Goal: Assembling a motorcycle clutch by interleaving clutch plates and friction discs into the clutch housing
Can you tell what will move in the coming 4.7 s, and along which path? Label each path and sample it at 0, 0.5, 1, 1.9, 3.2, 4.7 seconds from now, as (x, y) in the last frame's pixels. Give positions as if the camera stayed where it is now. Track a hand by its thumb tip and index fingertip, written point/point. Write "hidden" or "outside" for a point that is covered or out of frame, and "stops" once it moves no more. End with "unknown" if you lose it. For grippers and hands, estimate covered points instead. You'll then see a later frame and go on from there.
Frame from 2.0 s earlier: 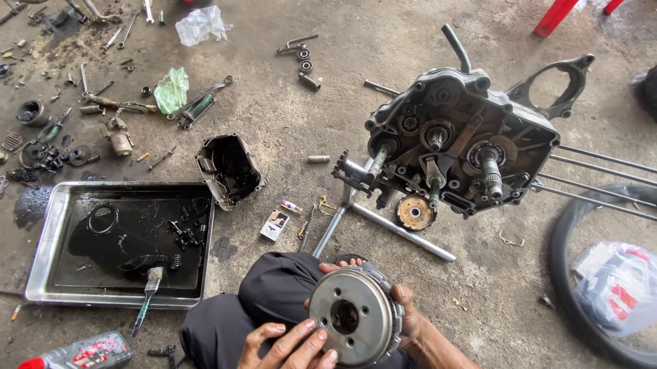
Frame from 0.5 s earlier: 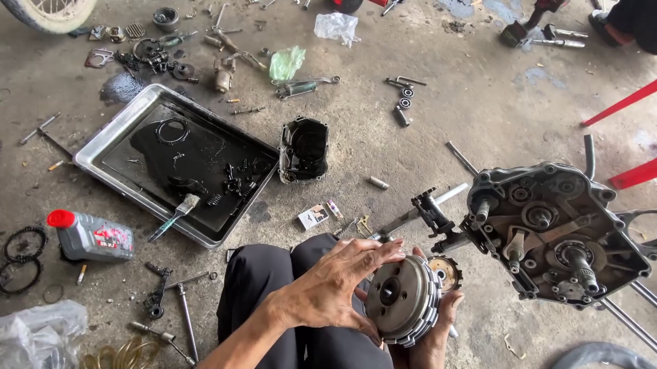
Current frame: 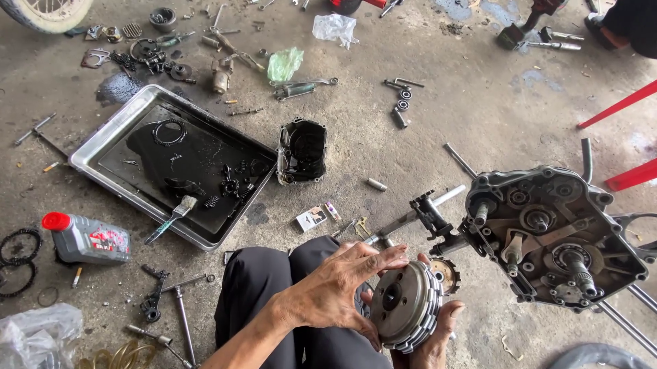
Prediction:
silver clutch pressure plate with posts: (397, 300) (402, 274) (418, 333) (415, 331) (323, 297) (327, 296)
clutch hub with stacked plates: (427, 310) (413, 308) hidden hidden (339, 307) (343, 306)
left hand: (377, 347)/(401, 250) (401, 323)/(393, 283) (397, 336)/(400, 334) (393, 339)/(400, 335) (304, 328)/(310, 328) (314, 325)/(320, 318)
right hand: (462, 302)/(420, 255) (448, 276)/(391, 253) (508, 366)/(444, 326) (504, 354)/(439, 330) (325, 331)/(345, 294) (333, 339)/(335, 254)

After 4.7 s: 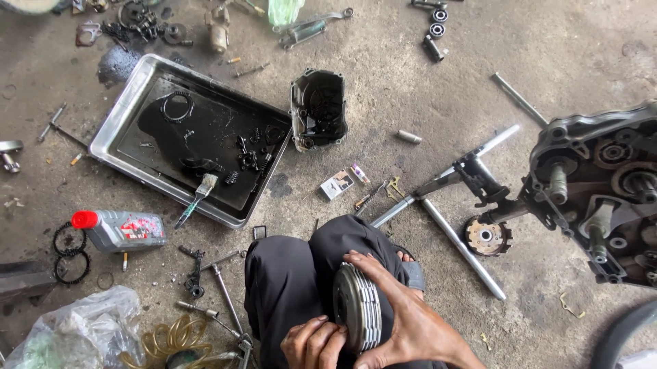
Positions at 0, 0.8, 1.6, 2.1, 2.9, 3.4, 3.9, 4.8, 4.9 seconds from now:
silver clutch pressure plate with posts: (349, 306) (359, 322) (292, 354) outside outside outside outside outside outside
clutch hub with stacked plates: (370, 307) (375, 324) (366, 343) outside stops
thin steel clutch plate: hidden hidden hidden hidden (356, 336) (408, 367) outside outside outside
tabbed clutch friction disc: hidden hidden hidden hidden (320, 365) outside outside outside outside
left hand: (338, 337)/(344, 326) outside/(378, 293) outside/(283, 289) outside/(283, 316) outside/(299, 326) outside/(233, 355) outside/(266, 343) outside/(302, 356) outside
right hand: outside/(354, 256) outside/(369, 266) (388, 356)/(365, 286) outside/(357, 328) outside outside outside outside outside/(319, 368)

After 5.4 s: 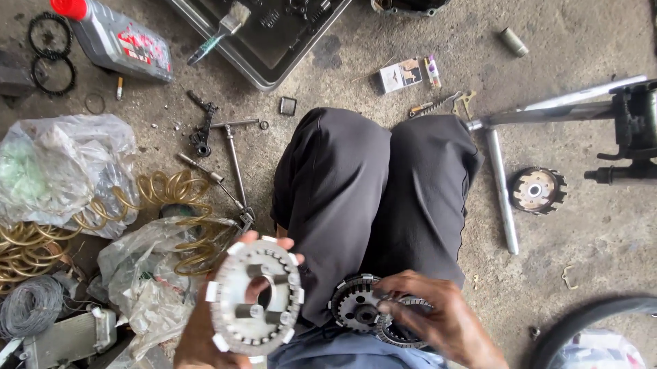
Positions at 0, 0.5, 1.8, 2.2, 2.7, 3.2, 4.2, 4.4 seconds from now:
silver clutch pressure plate with posts: (257, 297) (260, 294) (280, 288) (282, 285) (278, 285) (280, 285) (283, 293) (274, 309)
thin steel clutch plate: (403, 320) (396, 328) (378, 328) (410, 321) (409, 312) (363, 309) stops
tabbed clutch friction disc: (404, 324) (404, 324) (404, 324) (404, 324) (404, 324) (402, 325) (397, 328) (425, 322)
left hand: (256, 356)/(259, 240) (247, 360)/(255, 238) (268, 352)/(274, 230) (271, 352)/(276, 227) (268, 353)/(272, 229) (269, 355)/(274, 228) (271, 360)/(275, 233) (258, 265)/(279, 248)
right hand: (375, 306)/(372, 289) (394, 312)/(396, 295) (408, 315)/(404, 323) (454, 303)/(446, 308) (448, 306)/(438, 304) (387, 303)/(389, 286) (394, 310)/(399, 289) (441, 318)/(453, 300)

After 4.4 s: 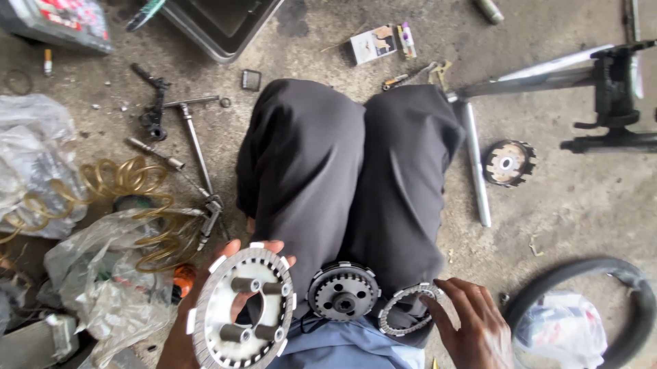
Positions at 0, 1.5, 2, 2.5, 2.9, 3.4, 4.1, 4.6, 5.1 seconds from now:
silver clutch pressure plate with posts: (244, 310) (258, 308) (269, 310) (259, 320) (263, 318) (279, 316) (272, 313) (263, 321) (378, 329)
clutch hub with stacked plates: (343, 293) (343, 293) (343, 293) (343, 293) (343, 293) (343, 293) (343, 298) (344, 306) (401, 301)
tabbed clutch friction disc: (410, 311) (344, 302) (344, 302) hidden hidden hidden hidden hidden hidden
thin steel clutch plate: hidden (405, 312) (396, 342) (345, 298) (345, 298) (345, 298) (343, 298) hidden hidden
left hand: (223, 262)/(247, 241) (239, 313)/(253, 249) (270, 336)/(261, 247) outside/(253, 251) outside/(258, 251) outside/(274, 251) (274, 352)/(267, 252) (253, 255)/(290, 258) (370, 312)/(389, 295)
right hand: (423, 299)/(435, 280) (426, 307)/(437, 283) (420, 340)/(413, 325) (377, 302)/(381, 285) (378, 299)/(376, 284) (378, 291)/(374, 279) (375, 302)/(376, 290) (348, 326)/(356, 284) (425, 313)/(407, 273)

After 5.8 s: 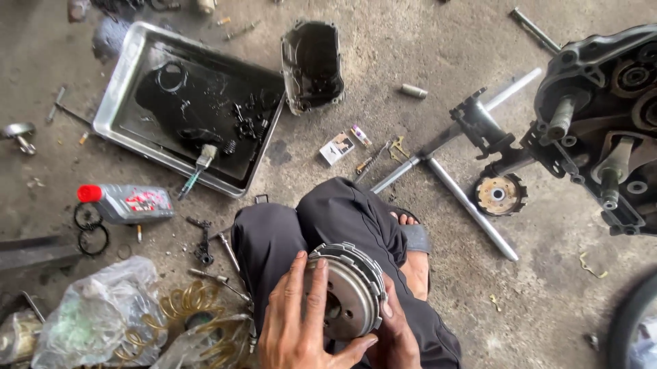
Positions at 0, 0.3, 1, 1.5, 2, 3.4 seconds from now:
silver clutch pressure plate with posts: (339, 298) (324, 288) (348, 287) (340, 288) (343, 282) (404, 308)
clutch hub with stacked plates: (357, 272) (347, 283) (372, 282) (360, 284) (379, 273) (443, 332)
left hand: (379, 329)/(321, 261) (359, 331)/(295, 252) (376, 337)/(328, 254) (361, 339)/(323, 252) (369, 336)/(316, 251) (399, 333)/(403, 336)
right hand: (381, 301)/(364, 263) (358, 322)/(354, 272) (394, 286)/(369, 244) (389, 282)/(354, 238) (397, 256)/(355, 222) (446, 262)/(391, 281)

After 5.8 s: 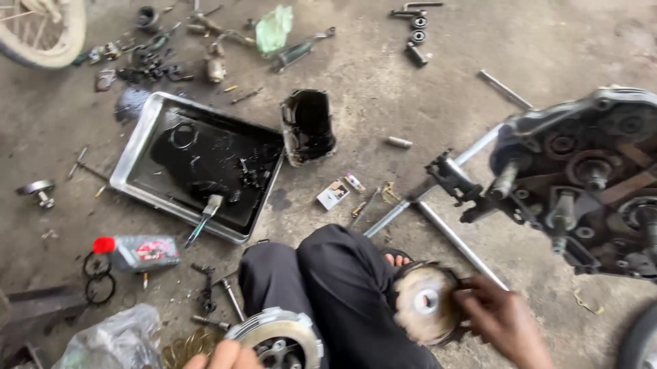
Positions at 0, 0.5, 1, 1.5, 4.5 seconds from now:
silver clutch pressure plate with posts: hidden (259, 355) (294, 311) (302, 300) hidden
clutch hub with stacked plates: hidden (261, 344) (293, 301) (301, 291) (296, 314)
bronze clutch basket with gear: (428, 303) (307, 280) (307, 280) (307, 280) (318, 297)
right hand: (461, 298)/(457, 293) (333, 309)/(341, 270) (314, 309)/(312, 296) (319, 297)/(320, 291) (291, 329)/(293, 278)

